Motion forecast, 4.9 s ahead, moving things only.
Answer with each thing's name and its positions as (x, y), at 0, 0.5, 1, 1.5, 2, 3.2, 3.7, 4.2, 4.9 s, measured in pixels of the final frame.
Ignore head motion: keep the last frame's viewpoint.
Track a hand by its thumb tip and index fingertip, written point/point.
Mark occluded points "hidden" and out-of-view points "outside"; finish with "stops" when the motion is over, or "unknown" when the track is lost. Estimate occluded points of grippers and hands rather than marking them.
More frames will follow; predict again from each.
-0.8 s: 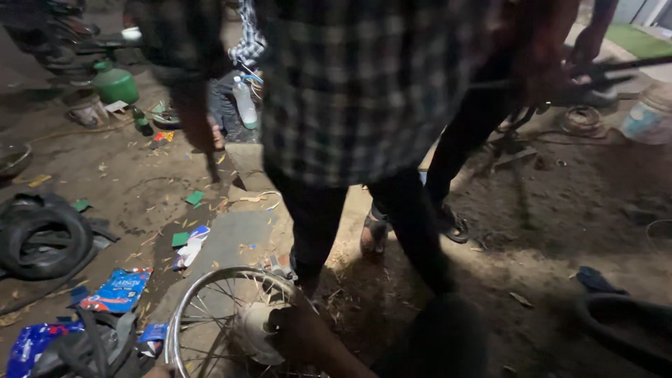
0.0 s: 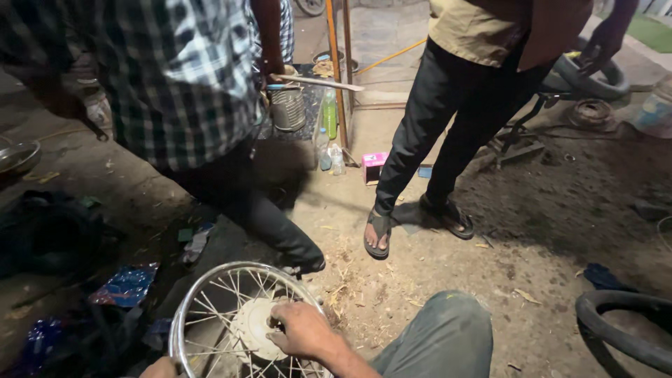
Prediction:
chrome spoked wheel rim with hub: (258, 330) (257, 334) (259, 334) (261, 327) (261, 327) (268, 329) (314, 310) (329, 303) (328, 303)
left hand: (199, 356)/(199, 344) (200, 353)/(192, 340) outside outside outside (236, 309)/(221, 307) (298, 271)/(308, 262) (332, 260)/(340, 253) (328, 263)/(333, 255)
right hand: (270, 337)/(274, 320) (273, 342)/(280, 327) (290, 356)/(289, 331) (281, 354)/(283, 329) (277, 369)/(276, 344) (262, 364)/(274, 355) (321, 282)/(332, 278) (353, 273)/(359, 270) (346, 275)/(352, 273)

